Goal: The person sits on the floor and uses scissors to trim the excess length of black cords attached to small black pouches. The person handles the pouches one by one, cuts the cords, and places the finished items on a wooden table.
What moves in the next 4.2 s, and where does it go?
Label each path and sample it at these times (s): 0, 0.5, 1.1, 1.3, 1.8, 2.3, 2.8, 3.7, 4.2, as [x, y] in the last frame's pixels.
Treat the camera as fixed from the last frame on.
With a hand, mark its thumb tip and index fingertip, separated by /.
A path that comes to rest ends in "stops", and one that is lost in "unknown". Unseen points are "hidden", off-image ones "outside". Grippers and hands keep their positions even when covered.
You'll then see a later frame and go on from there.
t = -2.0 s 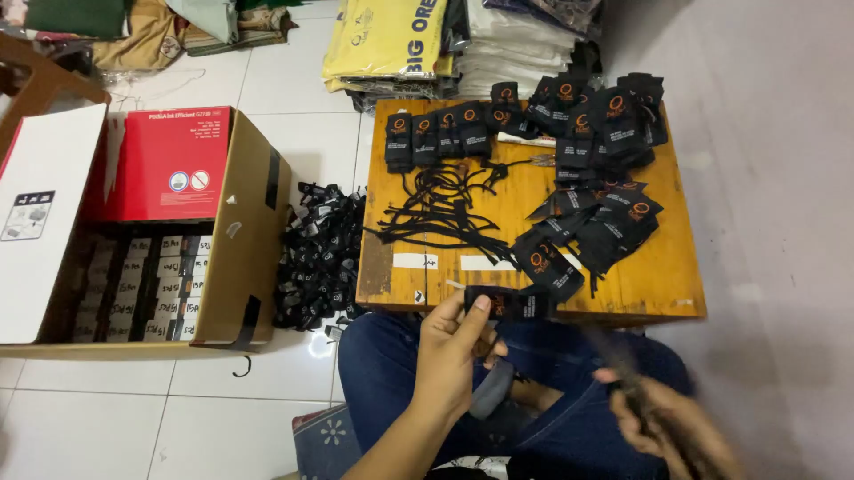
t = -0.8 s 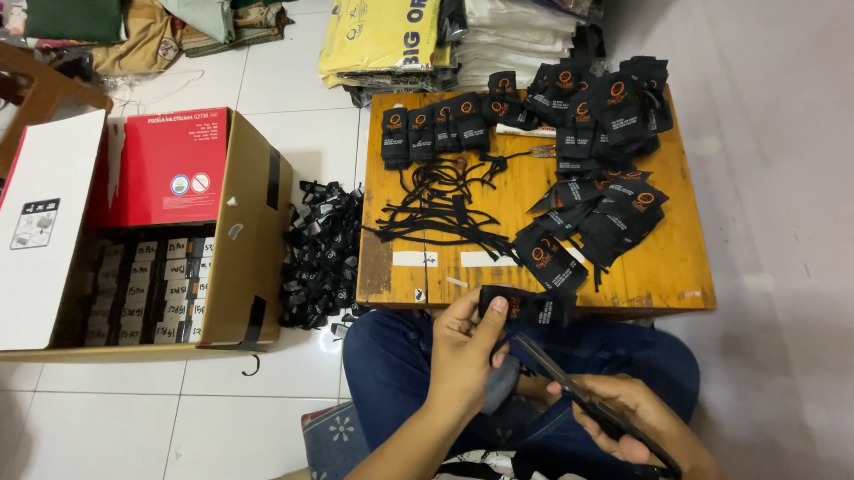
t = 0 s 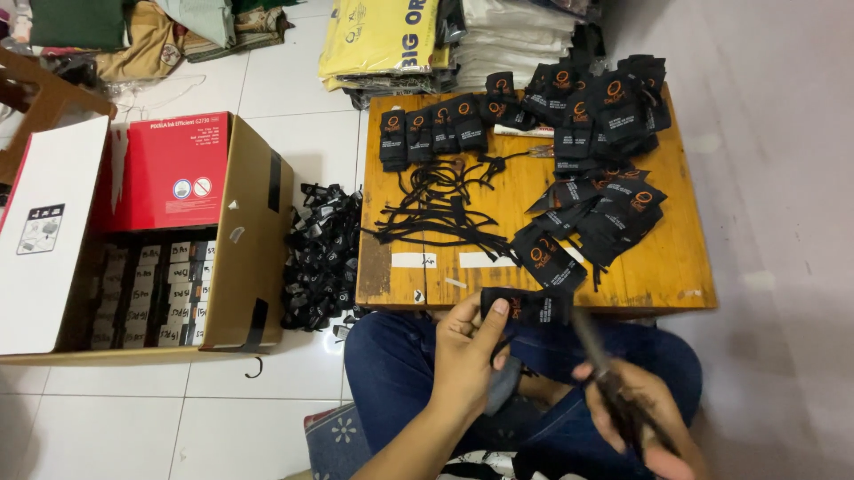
black-handled scissors: [611, 384] [627, 340] [615, 340] [617, 338] [609, 348] [656, 293] [693, 95] [668, 265] [683, 267]
black pouch with orange logo: [526, 308] [552, 340] [555, 353] [552, 352] [538, 352] [575, 288] [637, 110] [628, 123] [628, 123]
left hand: [503, 303]/[512, 291] [552, 339]/[553, 324] [561, 359]/[542, 366] [555, 363]/[551, 356] [522, 325]/[528, 330] [469, 294]/[485, 290] [455, 251]/[430, 212] [419, 253]/[415, 220] [432, 244]/[397, 217]
right hand: [675, 462]/[577, 370] [574, 357]/[602, 330] [567, 350]/[596, 320] [567, 347]/[594, 321] [562, 360]/[585, 329] [598, 300]/[626, 276] [650, 104]/[701, 80] [649, 297]/[686, 297] [542, 292]/[563, 270]

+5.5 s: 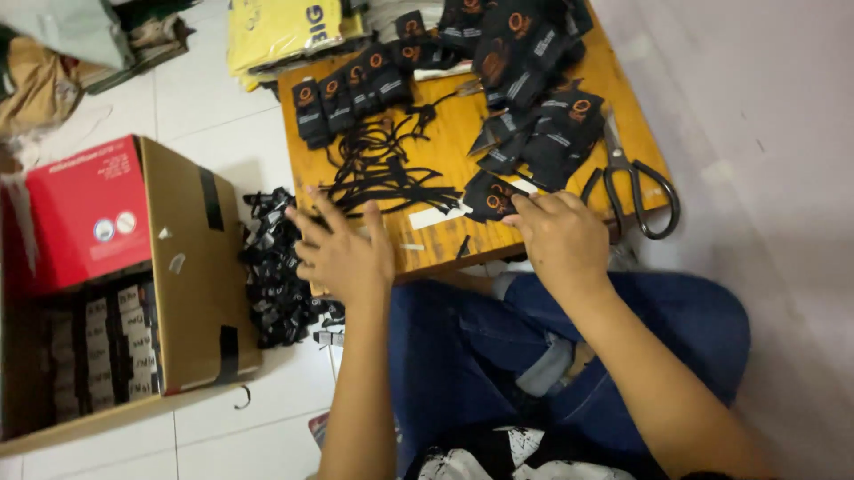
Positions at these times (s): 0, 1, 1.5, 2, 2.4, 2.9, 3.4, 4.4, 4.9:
stack of black pouches with orange logos: [499, 201] [499, 201] [499, 201] [515, 120] [493, 115] [475, 112] [519, 137] [524, 146] [521, 145]
left hand: [371, 203]/[307, 191] [369, 200]/[306, 177] [439, 21]/[464, 30] [451, 71]/[487, 58] [471, 61]/[492, 70] [463, 67]/[478, 64] [505, 101]/[527, 101] [507, 119]/[522, 82] [513, 112]/[518, 77]
right hand: [510, 216]/[513, 200] [496, 198]/[505, 184] [508, 178]/[500, 139] [526, 107]/[528, 85] [508, 111]/[513, 94] [530, 119]/[520, 115] [521, 92]/[521, 84] [522, 105]/[528, 78] [519, 114]/[530, 68]

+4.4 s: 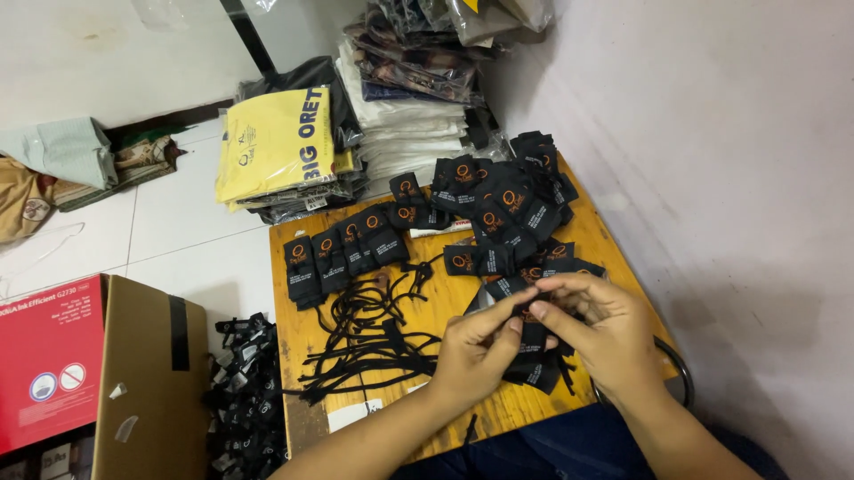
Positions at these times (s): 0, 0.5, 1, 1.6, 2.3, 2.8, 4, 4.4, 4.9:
stack of black pouches with orange logos: [526, 316] [524, 316] [526, 314] [514, 314] [489, 310] [467, 294] [508, 311] [465, 295] [471, 300]
left hand: [519, 323]/[533, 290] [527, 323]/[529, 289] [528, 326]/[525, 276] [517, 315]/[475, 245] [477, 270]/[511, 281] [454, 261]/[493, 266] [504, 298]/[536, 281] [462, 262]/[491, 260] [452, 262]/[495, 267]
right hand: [533, 310]/[538, 285] [530, 318]/[538, 273] [529, 315]/[537, 274] [520, 324]/[533, 266] [507, 330]/[532, 263] [512, 372]/[510, 358] [509, 336]/[534, 268] [519, 367]/[520, 345] [546, 307]/[550, 313]

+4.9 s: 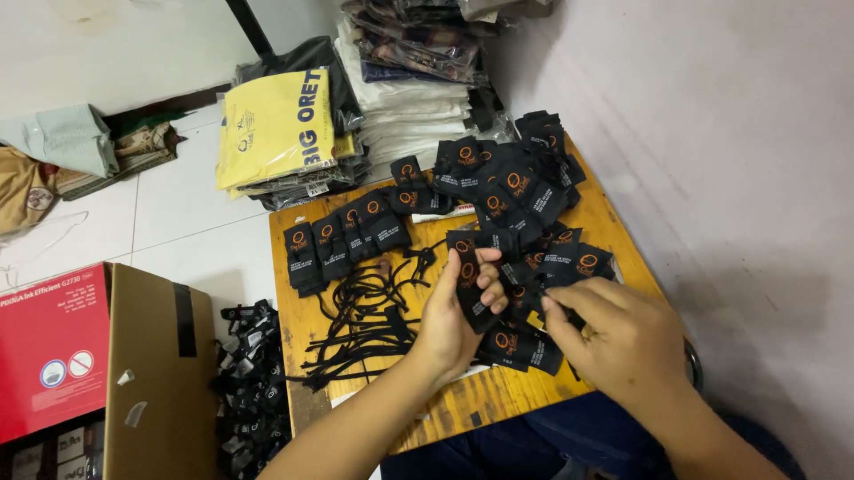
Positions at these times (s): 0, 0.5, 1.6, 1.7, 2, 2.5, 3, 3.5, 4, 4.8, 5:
stack of black pouches with orange logos: [474, 289] [501, 299] [467, 287] [481, 301] [504, 309] [484, 296] [464, 290] [463, 290] [473, 295] [490, 302] [487, 306]
left hand: [453, 250]/[498, 254] [504, 285]/[530, 281] [450, 249]/[495, 259] [451, 266]/[518, 280] [509, 309]/[533, 288] [486, 267]/[514, 261] [465, 259]/[475, 267] [461, 256]/[472, 268] [448, 255]/[480, 273] [495, 285]/[522, 293] [485, 279]/[518, 290]
right hand: [551, 295]/[555, 302] [509, 309]/[504, 306] [521, 342]/[524, 331] [522, 326]/[520, 315] [512, 317]/[514, 300] [526, 315]/[547, 290] [527, 337]/[522, 330] [515, 345]/[519, 341] [552, 283]/[551, 287] [499, 311]/[500, 307] [501, 310]/[493, 299]

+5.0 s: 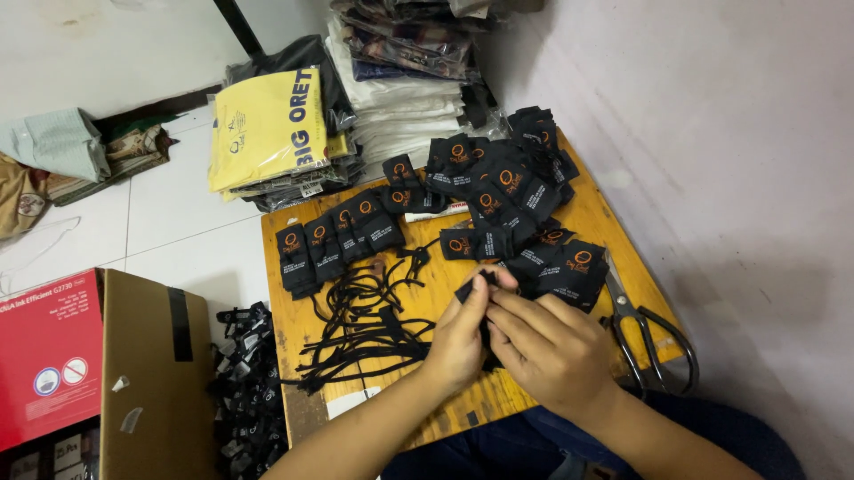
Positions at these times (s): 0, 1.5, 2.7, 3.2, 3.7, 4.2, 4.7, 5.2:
stack of black pouches with orange logos: [480, 304] [460, 288] [475, 297] [469, 290] [454, 287] [456, 287] [463, 294] [495, 319]
left hand: [478, 277]/[511, 288] [422, 246]/[476, 260] [476, 273]/[518, 264] [436, 254]/[495, 253] [435, 245]/[474, 251] [428, 246]/[474, 252] [429, 251]/[486, 260] [484, 296]/[532, 285]
right hand: [494, 308]/[486, 297] [520, 319]/[516, 311] [479, 327]/[484, 288] [483, 331]/[476, 307] [508, 364]/[510, 334] [531, 311]/[522, 312] [533, 290]/[526, 288] [511, 300]/[508, 313]

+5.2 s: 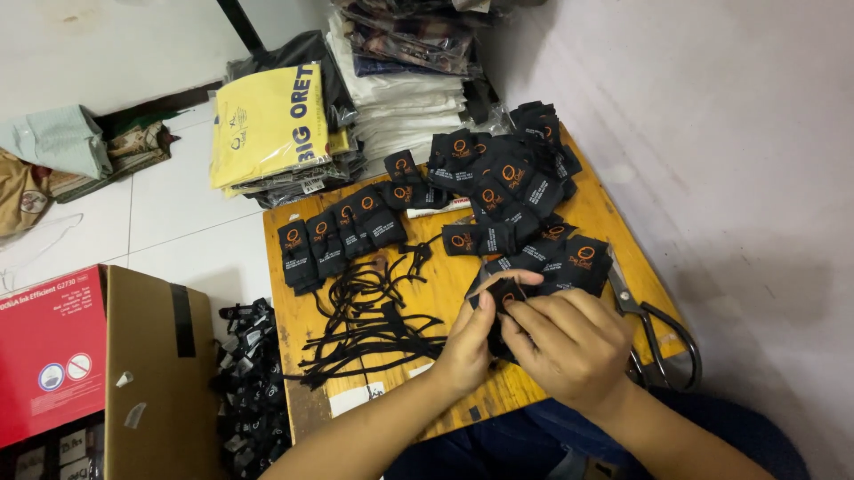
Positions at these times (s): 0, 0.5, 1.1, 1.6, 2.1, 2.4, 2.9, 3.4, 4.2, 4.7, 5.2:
stack of black pouches with orange logos: [498, 313] [485, 304] [465, 287] [462, 286] [464, 287] [490, 305] [487, 301] [476, 294] [462, 284] [466, 290] [489, 301]
left hand: [487, 291]/[535, 280] [474, 272]/[517, 279] [460, 248]/[483, 267] [444, 245]/[480, 260] [424, 244]/[476, 253] [498, 283]/[531, 272] [491, 280]/[522, 270] [477, 273]/[498, 276] [435, 243]/[482, 252] [447, 249]/[492, 257] [478, 272]/[521, 271]
right hand: [514, 295]/[512, 308] [517, 314]/[491, 292] [513, 374]/[516, 341] [517, 343]/[510, 343] [538, 284]/[540, 275] [506, 300]/[504, 298] [516, 307]/[500, 294] [491, 317]/[484, 310] [509, 338]/[513, 315] [548, 290]/[538, 268] [508, 300]/[497, 280]

